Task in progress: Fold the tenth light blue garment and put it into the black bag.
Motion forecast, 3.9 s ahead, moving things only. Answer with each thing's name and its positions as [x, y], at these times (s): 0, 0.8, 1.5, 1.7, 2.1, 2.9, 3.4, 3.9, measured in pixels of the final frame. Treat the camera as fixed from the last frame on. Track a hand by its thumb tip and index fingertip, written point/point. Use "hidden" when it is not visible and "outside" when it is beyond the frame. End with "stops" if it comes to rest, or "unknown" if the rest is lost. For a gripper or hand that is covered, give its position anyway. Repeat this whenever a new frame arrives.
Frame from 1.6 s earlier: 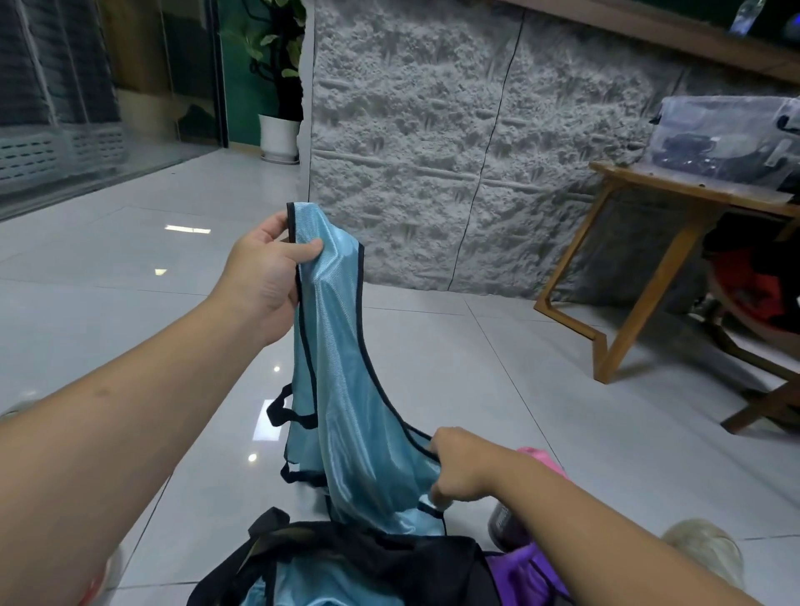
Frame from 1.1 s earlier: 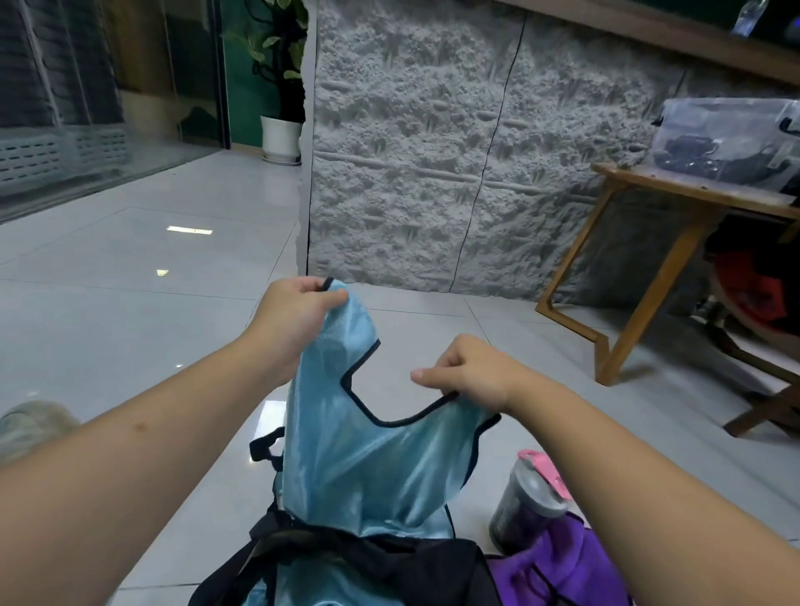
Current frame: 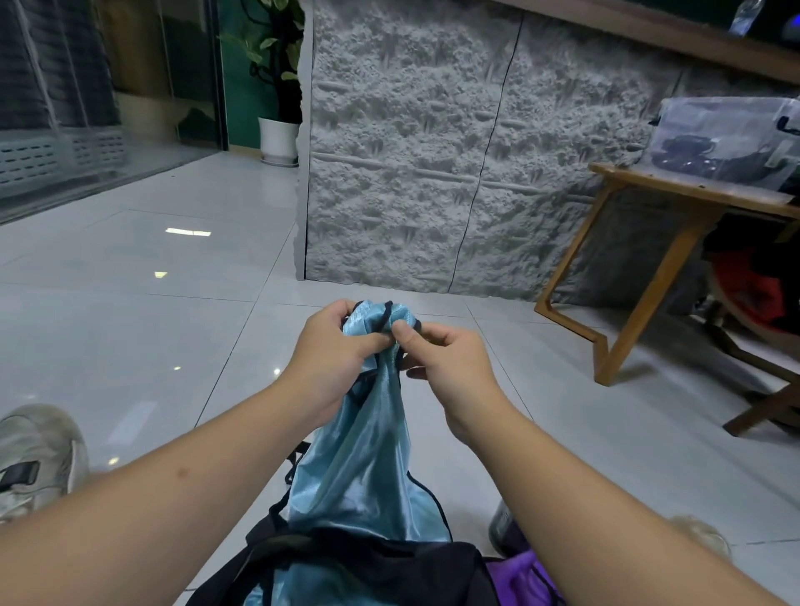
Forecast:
light blue sports vest with black trim: [362, 450] [385, 369] [379, 390] [391, 379] [388, 382] [396, 392] [404, 390] [387, 392]
left hand: [393, 340]/[383, 323] [271, 162]/[256, 150] [274, 192]/[260, 203] [270, 185]/[259, 194] [287, 177]/[274, 147] [240, 205]/[257, 186] [257, 195]/[265, 200] [224, 209]/[277, 222]
right hand: [392, 328]/[388, 343] [504, 174]/[507, 167] [493, 219]/[490, 220] [515, 217]/[520, 203] [534, 171]/[523, 155] [539, 235]/[550, 234] [538, 220]/[550, 225] [573, 238]/[549, 247]

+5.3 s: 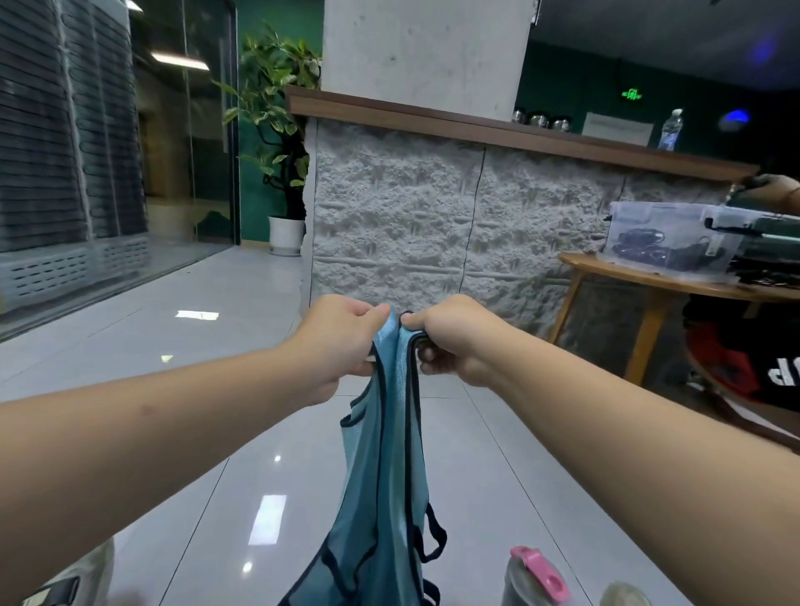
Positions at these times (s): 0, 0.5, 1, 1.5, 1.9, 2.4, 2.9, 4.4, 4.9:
light blue sports vest with black trim: [385, 481] [391, 498] [390, 480] [366, 465] [321, 459] [357, 461] [367, 462] [389, 449] [387, 462]
left hand: [384, 307]/[379, 341] [375, 268]/[400, 336] [350, 406]/[372, 392] [350, 394]/[322, 393] [345, 368]/[280, 353] [336, 396]/[334, 389] [353, 387]/[381, 376] [321, 293]/[384, 344] [378, 383]/[387, 393]
right hand: [403, 325]/[405, 330] [396, 319]/[402, 327] [427, 301]/[423, 319] [465, 282]/[464, 305] [445, 310]/[453, 318] [463, 283]/[455, 286] [459, 260]/[460, 256] [427, 386]/[413, 374] [470, 343]/[428, 379]

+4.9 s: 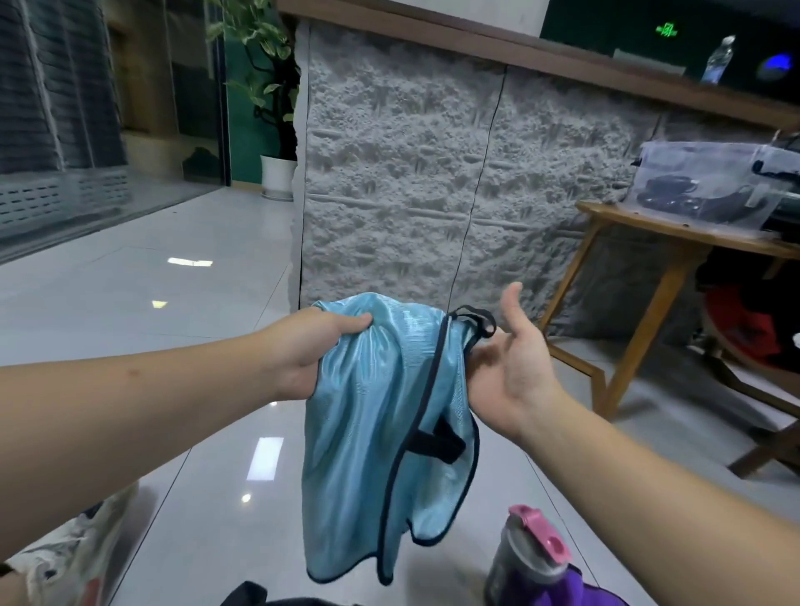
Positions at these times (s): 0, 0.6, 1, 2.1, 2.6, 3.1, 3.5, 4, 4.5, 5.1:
light blue sports vest with black trim: [381, 419] [390, 449] [379, 434] [365, 440] [365, 434] [372, 423] [402, 414] [388, 414] [389, 432] [387, 403]
left hand: [372, 328]/[383, 340] [366, 337]/[345, 322] [370, 359]/[363, 358] [373, 314]/[392, 330] [364, 305]/[377, 327] [341, 302]/[356, 320] [358, 336]/[357, 332] [368, 369]/[370, 352] [352, 404]/[332, 398] [360, 353]/[375, 356]
right hand: [488, 283]/[433, 326] [450, 359]/[452, 343] [463, 359]/[447, 336] [478, 329]/[444, 347] [485, 339]/[403, 369] [432, 392]/[412, 383] [443, 361]/[457, 327] [439, 381]/[437, 322] [444, 407]/[437, 393] [455, 363]/[431, 367]

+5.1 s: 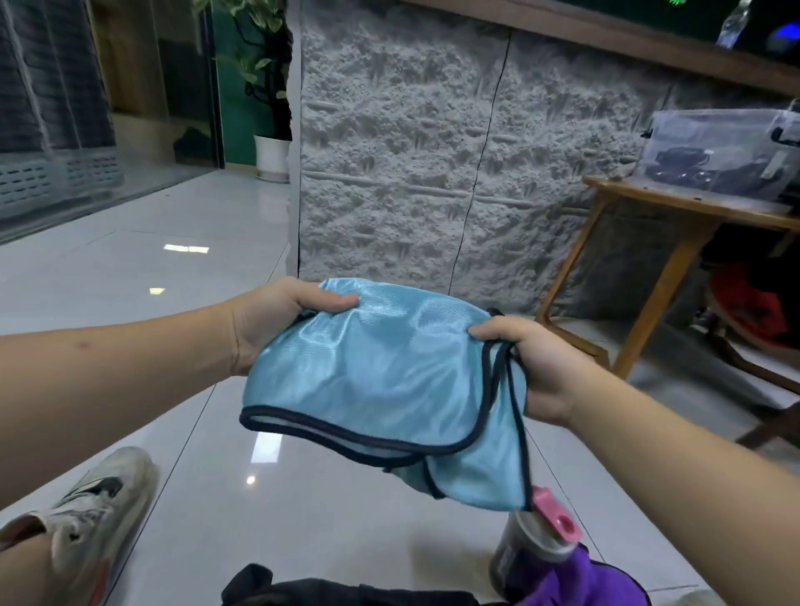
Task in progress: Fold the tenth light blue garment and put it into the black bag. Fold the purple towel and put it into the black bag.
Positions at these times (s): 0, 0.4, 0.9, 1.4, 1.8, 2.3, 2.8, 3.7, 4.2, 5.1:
light blue sports vest with black trim: [394, 381] [372, 439] [360, 482] [358, 573] [349, 600] [337, 570] outside outside outside outside
left hand: [366, 327]/[380, 332] [344, 375]/[358, 378] [307, 425]/[309, 424] [320, 558]/[300, 505] [338, 474]/[380, 493] [317, 521]/[349, 518] outside outside outside/[368, 587] outside
right hand: [465, 339]/[439, 344] [415, 426]/[413, 414] [424, 473]/[419, 469] [416, 550]/[424, 537] [349, 464]/[351, 552] [369, 525]/[375, 536] outside outside/[396, 603] outside outside

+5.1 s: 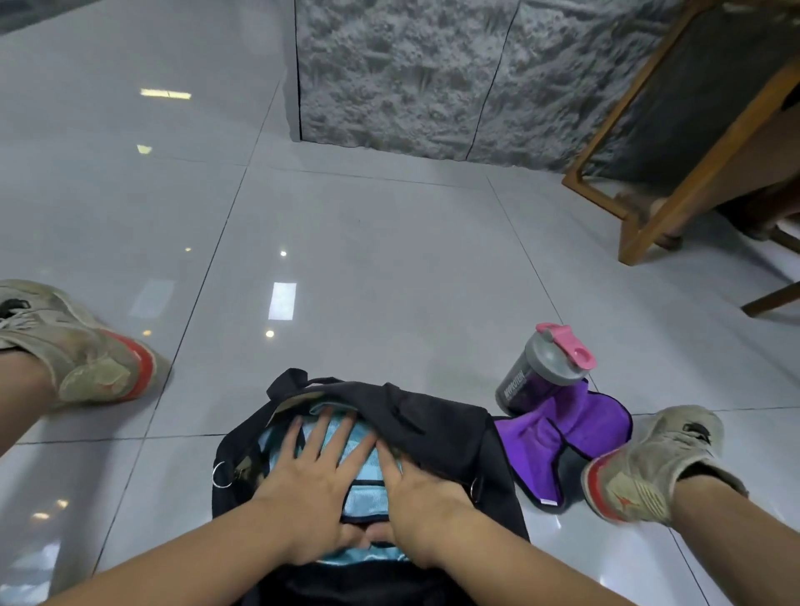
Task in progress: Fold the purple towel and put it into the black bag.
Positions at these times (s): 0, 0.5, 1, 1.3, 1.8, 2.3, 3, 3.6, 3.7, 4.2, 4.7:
light blue sports vest with black trim: [356, 481] [346, 465] stops
purple and gray towel: [560, 437] [560, 437] [569, 428] [566, 427] [543, 434] [454, 339] [407, 319] [394, 296] [394, 302] [391, 330] [391, 340]
left hand: [376, 527]/[362, 425] [405, 450]/[403, 460] [447, 391]/[443, 404] [464, 389]/[468, 401] [554, 460]/[541, 421] [488, 296]/[468, 295] [290, 270]/[252, 265] [312, 201]/[284, 207] [314, 194]/[289, 204] [402, 199]/[424, 218] [381, 114]/[448, 204]
right hand: [361, 530]/[382, 429] [470, 406]/[449, 410] [537, 481]/[538, 470] [533, 470]/[545, 466] [531, 385]/[532, 377] [462, 331]/[454, 319] [528, 198]/[502, 225] [520, 215]/[507, 217] [522, 201]/[509, 218] [415, 204]/[402, 258] [390, 237]/[377, 219]

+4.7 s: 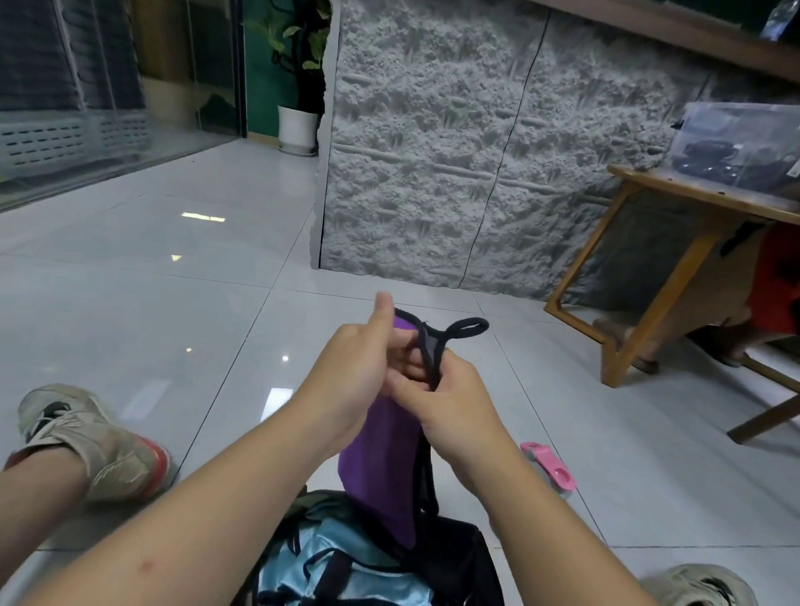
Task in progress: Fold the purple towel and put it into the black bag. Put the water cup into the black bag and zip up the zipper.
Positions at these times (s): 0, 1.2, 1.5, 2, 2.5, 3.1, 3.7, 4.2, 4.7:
purple and gray towel: [390, 450] [382, 462] [396, 420] [394, 427] [393, 442] [364, 596] [363, 554] [348, 582] [351, 583]
left hand: [391, 294]/[433, 349] [362, 395]/[376, 410] [362, 401]/[376, 391] [373, 366]/[387, 376] [381, 434]/[388, 411] [341, 595]/[347, 547] [349, 544]/[346, 473] [354, 585]/[358, 520] outside/[338, 551]
right hand: [393, 369]/[384, 356] [423, 411]/[407, 411] [435, 409]/[419, 393] [455, 425]/[441, 416] [455, 387]/[427, 399] outside [382, 558]/[399, 509] [353, 604]/[372, 541] outside/[368, 530]

